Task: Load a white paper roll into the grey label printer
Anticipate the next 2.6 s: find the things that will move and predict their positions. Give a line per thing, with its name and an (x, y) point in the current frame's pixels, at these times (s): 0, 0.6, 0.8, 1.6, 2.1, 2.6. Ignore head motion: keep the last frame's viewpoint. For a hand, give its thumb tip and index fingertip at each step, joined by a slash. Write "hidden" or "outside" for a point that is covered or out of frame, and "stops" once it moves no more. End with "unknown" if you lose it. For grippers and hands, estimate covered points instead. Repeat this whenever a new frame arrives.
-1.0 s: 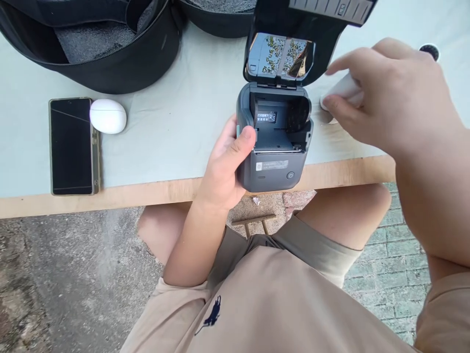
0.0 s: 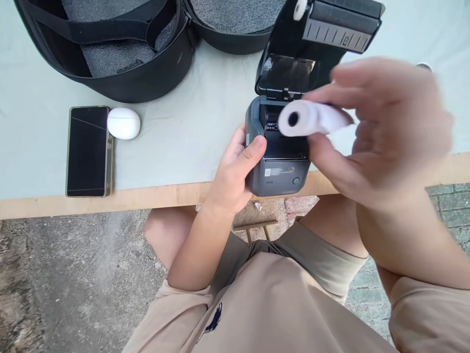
thick white paper roll with small core: (331, 117) (280, 125) (280, 138) (283, 147) (290, 144) (293, 167)
left hand: (265, 130)/(272, 120) (265, 127)/(272, 118) (260, 128)/(267, 120) (281, 163)/(264, 121) (288, 172)/(254, 105) (290, 169)/(251, 100)

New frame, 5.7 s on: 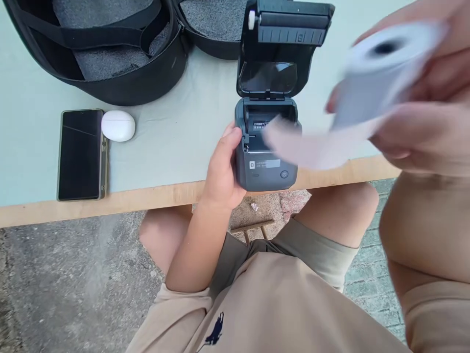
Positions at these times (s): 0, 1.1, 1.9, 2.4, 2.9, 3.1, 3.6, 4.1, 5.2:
grey label printer: (267, 140) (267, 141) (269, 139) (271, 143) (269, 143) (270, 144) (268, 141) (269, 143) (280, 141)
thick white paper roll with small core: (378, 83) (318, 110) stops
thin white paper roll with wide black core: (374, 86) (374, 86) (410, 77) (282, 120) (266, 129) (270, 132) (270, 141) (271, 146) (276, 180)
left hand: (236, 125)/(257, 123) (234, 125)/(256, 125) (236, 124)/(262, 125) (253, 131)/(259, 118) (254, 132)/(259, 119) (254, 131)/(259, 119) (268, 149)/(257, 121) (271, 160)/(254, 119) (270, 136)/(268, 128)
right hand: (357, 117)/(353, 63) (370, 102)/(413, 47) (397, 90)/(432, 33) (288, 128)/(281, 111) (278, 123)/(272, 132) (286, 123)/(279, 130) (294, 149)/(294, 133) unknown

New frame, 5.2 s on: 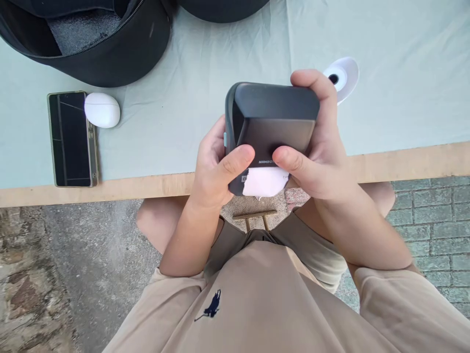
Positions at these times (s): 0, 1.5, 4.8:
grey label printer: (269, 135) (263, 147) (256, 129)
thin white paper roll with wide black core: (265, 180) (252, 146) (390, 65)
left hand: (253, 129)/(258, 117) (214, 114)/(243, 110) (200, 107)/(241, 104)
right hand: (274, 156)/(287, 79) (297, 140)/(336, 59) (384, 94)/(442, 24)

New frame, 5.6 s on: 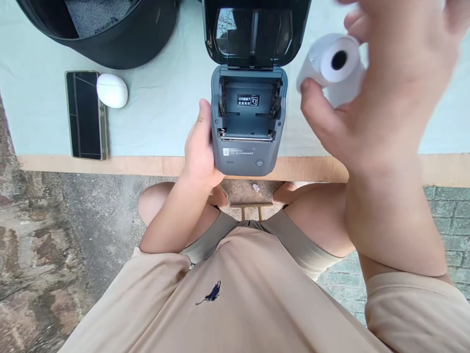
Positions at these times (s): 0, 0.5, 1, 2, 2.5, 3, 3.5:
grey label printer: (248, 118) (246, 107) (248, 112) (250, 109) (251, 109) (263, 118) (262, 115)
thick white paper roll with small core: (330, 67) (328, 89) (278, 81) (255, 113) (258, 118) (268, 129) (265, 156)
left hand: (201, 95)/(241, 93) (200, 82)/(238, 87) (206, 80)/(246, 84) (250, 109)/(246, 90) (257, 120)/(242, 79) (268, 145)/(237, 58) (264, 144)/(240, 58)
right hand: (315, 73)/(315, 26) (305, 109)/(329, 71) (290, 96)/(275, 49) (263, 140)/(265, 120) (266, 129)/(292, 60) unknown

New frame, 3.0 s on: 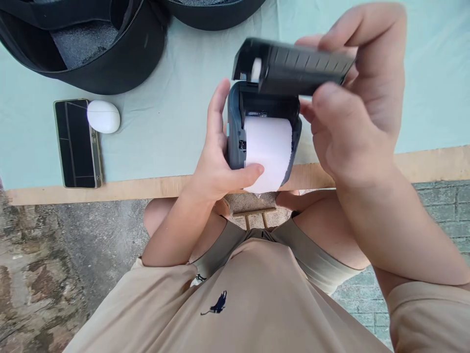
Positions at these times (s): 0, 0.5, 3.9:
thick white paper roll with small core: (268, 140) (268, 168) (469, 51)
left hand: (272, 161)/(230, 76) (269, 161)/(234, 76) (249, 118)/(264, 97)

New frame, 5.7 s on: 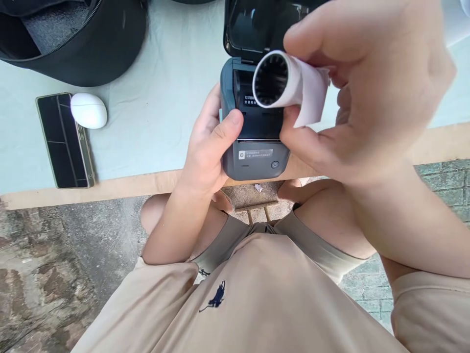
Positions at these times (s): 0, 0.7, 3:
thin white paper roll with wide black core: hidden (253, 115) (261, 162)
left hand: (235, 101)/(254, 82) (230, 103)/(246, 82) (207, 89)/(253, 80)

